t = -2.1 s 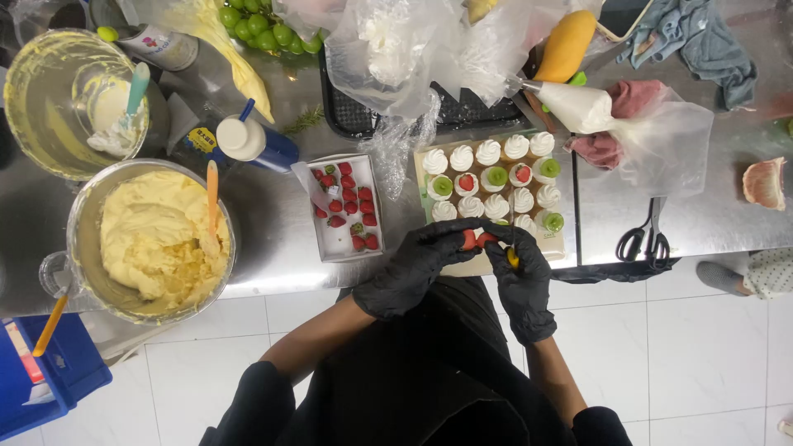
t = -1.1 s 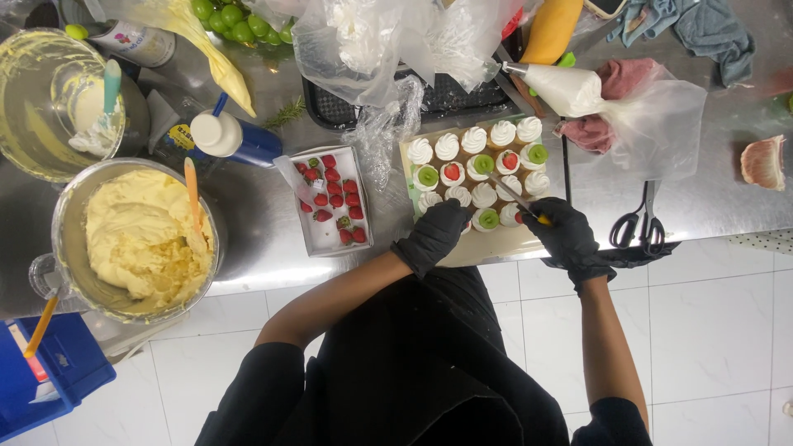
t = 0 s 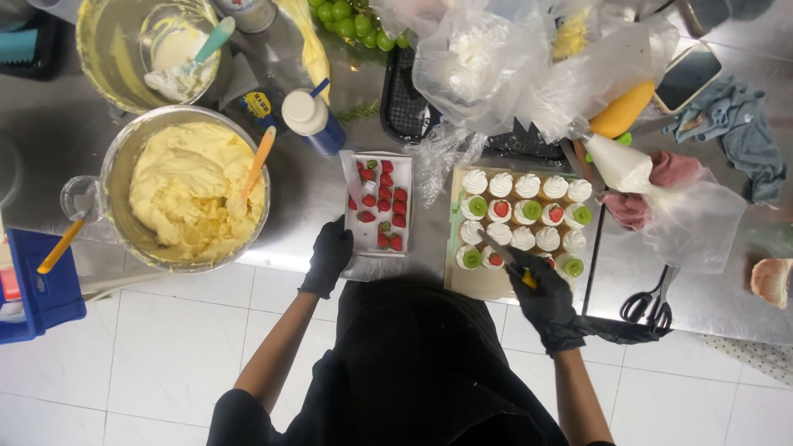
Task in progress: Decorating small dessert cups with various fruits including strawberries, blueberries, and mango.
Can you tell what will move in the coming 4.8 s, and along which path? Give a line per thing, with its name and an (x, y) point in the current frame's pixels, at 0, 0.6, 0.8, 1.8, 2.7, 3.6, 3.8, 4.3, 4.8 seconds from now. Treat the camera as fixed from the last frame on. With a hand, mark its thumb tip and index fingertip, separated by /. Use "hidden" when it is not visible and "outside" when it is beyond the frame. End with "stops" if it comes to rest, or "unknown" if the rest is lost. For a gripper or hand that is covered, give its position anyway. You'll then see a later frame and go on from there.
yellow-handled knife: (513, 264) (483, 249) (477, 245) (467, 259) (465, 263) (462, 258) (465, 252) (423, 237) (427, 235)
white box of strawberries: (378, 204) (354, 176) (323, 91) outside (322, 18) stops
clear clamshell box of blueberries: (254, 107) (254, 107) (254, 107) (254, 107) (266, 114) (223, 53) (277, 92) (394, 221) (395, 217)
left hand: (348, 230)/(344, 215) (317, 212)/(312, 187) (291, 142)/(285, 120) (315, 41)/(283, 10) (289, 100)/(274, 79) (234, 16)/outside (268, 65)/(246, 62) (380, 209)/(367, 201) (369, 209)/(378, 208)
right hand: (509, 275)/(514, 252) (467, 253)/(464, 235) (463, 255)/(459, 237) (452, 271)/(448, 253) (448, 272)/(444, 255) (448, 269)/(441, 255) (448, 261)/(442, 245) (418, 249)/(431, 229) (420, 244)/(444, 215)

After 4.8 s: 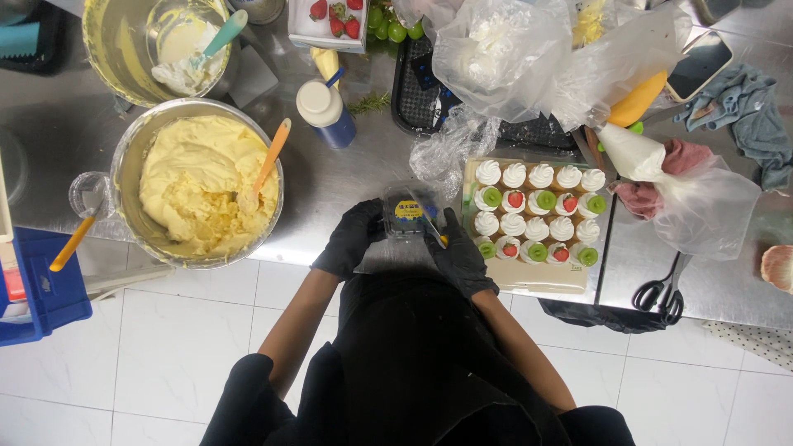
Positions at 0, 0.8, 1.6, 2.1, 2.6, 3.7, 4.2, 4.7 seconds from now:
yellow-handled knife: (435, 230) (482, 209) (493, 246) (480, 272) (485, 283) (488, 294) (494, 304) (491, 303)
clear clamshell box of blueberries: (408, 213) (425, 210) stops
blueberry: hidden hidden (450, 205) (469, 219) (469, 224) (475, 191) hidden hidden
left hand: (377, 205)/(385, 204) (427, 199)/(431, 183) (440, 210)/(440, 196) (460, 242)/(467, 212) (461, 243)/(466, 215) (468, 206)/(472, 185) (510, 180)/(515, 170) (510, 176)/(516, 169)
right hand: (429, 239)/(451, 210) (468, 210)/(478, 172) (481, 255)/(481, 224) (491, 268)/(478, 254) (498, 273)/(466, 290) (496, 318)/(491, 289) (493, 317)/(482, 299) (494, 318)/(486, 295)

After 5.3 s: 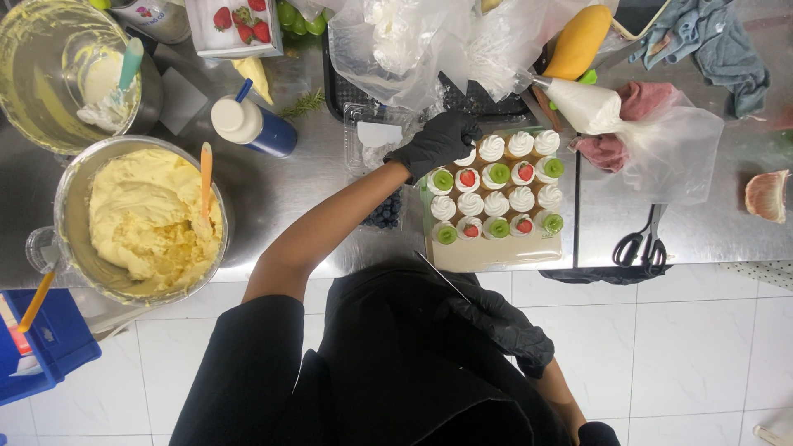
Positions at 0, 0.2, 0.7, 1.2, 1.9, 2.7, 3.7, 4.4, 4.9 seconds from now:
yellow-handled knife: (458, 292) (458, 293) (458, 292) (457, 290) (464, 283) (415, 264) (399, 275) (382, 296) (398, 295)
blueberry: hidden hidden hidden hidden hidden (391, 218) (376, 254) (359, 258) (437, 179)
left hand: (469, 143)/(476, 135) (468, 144)/(474, 137) (471, 146)/(478, 140) (491, 126)/(522, 110) (415, 181)/(410, 174) (377, 212)/(388, 199) (370, 257)/(378, 237) (356, 263)/(368, 244) (430, 191)/(439, 174)
right hand: (460, 309)/(457, 289) (460, 308)/(459, 289) (458, 308)/(453, 288) (456, 304)/(452, 286) (466, 298)/(458, 281) (423, 253)/(410, 229) (410, 268)/(394, 260) (388, 287)/(384, 261) (403, 315)/(398, 290)

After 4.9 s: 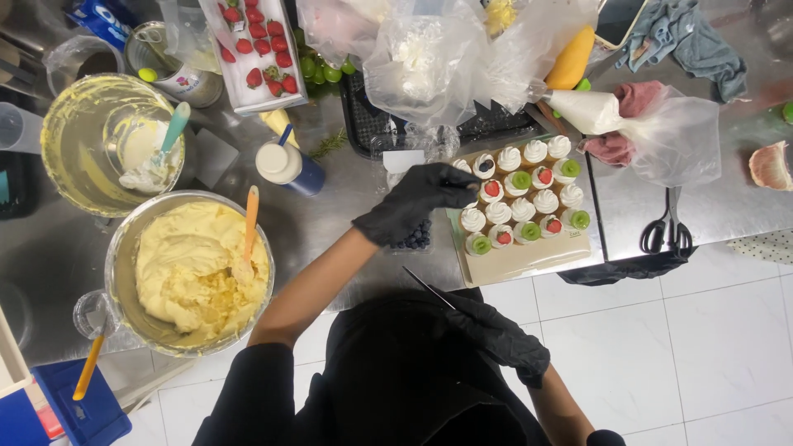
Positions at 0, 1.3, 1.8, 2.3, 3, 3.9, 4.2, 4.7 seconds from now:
yellow-handled knife: (447, 304) (465, 302) (463, 304) (438, 304) (452, 277) (450, 279) (455, 283) (460, 281)
blueberry: (476, 187) hidden (529, 141) stops
blueberry: hidden hidden hidden hidden (422, 228) (430, 235) (436, 237) (441, 245)
left hand: (469, 199)/(474, 184) (520, 149)/(521, 140) (408, 221)/(408, 206) (399, 218)/(398, 209) (413, 236)/(416, 208) (421, 253)/(427, 226) (427, 256)/(437, 224) (431, 262)/(443, 238)
right hand: (457, 322)/(446, 300) (472, 315)/(460, 301) (466, 318)/(454, 301) (444, 333)/(433, 312) (461, 274)/(445, 256) (463, 276)/(434, 280) (470, 277)/(443, 261) (472, 277)/(454, 267)

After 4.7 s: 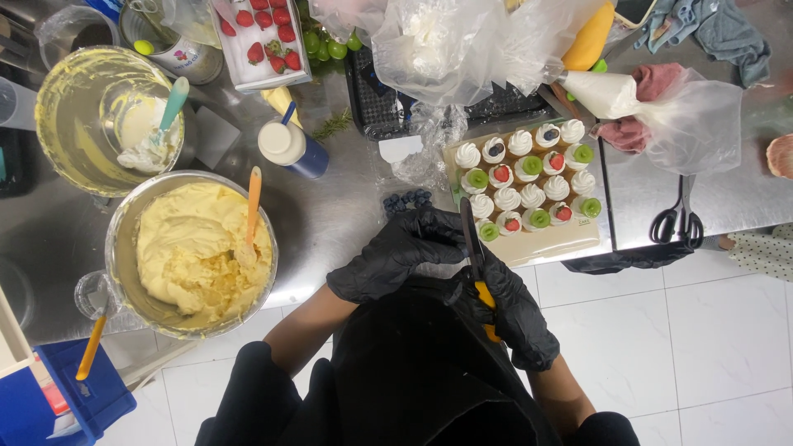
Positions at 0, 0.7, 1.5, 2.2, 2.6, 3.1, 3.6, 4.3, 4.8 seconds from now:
yellow-handled knife: (477, 271) (474, 273) (454, 288) stops
blueberry: (465, 235) (477, 236) hidden hidden (509, 192) stops
left hand: (453, 252)/(465, 229) (471, 252)/(482, 224) (510, 199)/(525, 187) (513, 188)/(524, 177) (472, 163)/(478, 151) (390, 215)/(400, 209) (412, 225)/(419, 210) (425, 216)/(423, 207) (415, 207)/(419, 195)
right hand: (491, 268)/(471, 258) (486, 273)/(468, 264) (472, 301)/(465, 285) (472, 297)/(460, 288) (472, 297)/(462, 284) (464, 296)/(453, 281) (465, 294)/(454, 281) (458, 301)/(454, 287) (457, 300)/(453, 285)

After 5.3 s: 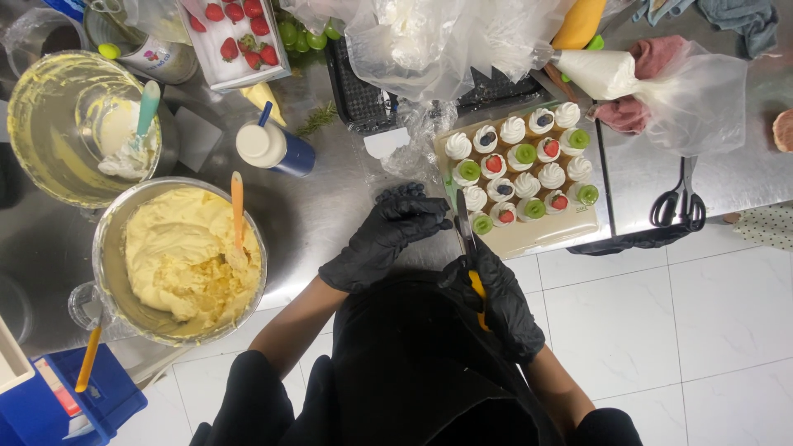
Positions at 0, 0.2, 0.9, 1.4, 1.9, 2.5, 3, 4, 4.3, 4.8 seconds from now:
yellow-handled knife: (471, 261) (466, 262) (466, 278) (468, 274) (481, 297) (523, 289) (551, 281) (616, 150) (620, 178) (615, 181)
blueberry: (447, 216) (449, 213) (445, 227) (452, 240) (523, 193) hidden hidden (569, 180) stops
left hand: (429, 226)/(437, 205) (439, 229)/(447, 202) (433, 241)/(440, 212) (451, 256)/(461, 229) (511, 203)/(517, 180) (552, 190)/(559, 186) (550, 177)/(555, 166) (572, 140)/(574, 127) (530, 140)/(528, 126) (580, 56)/(565, 21)
right hand: (489, 266)/(455, 280) (479, 260)/(455, 240) (474, 276)/(461, 256) (484, 274)/(458, 271) (499, 310)/(493, 300) (554, 318)/(540, 297) (574, 290)/(556, 278) (615, 164)/(626, 129) (620, 188)/(625, 165) (620, 176)/(609, 180)

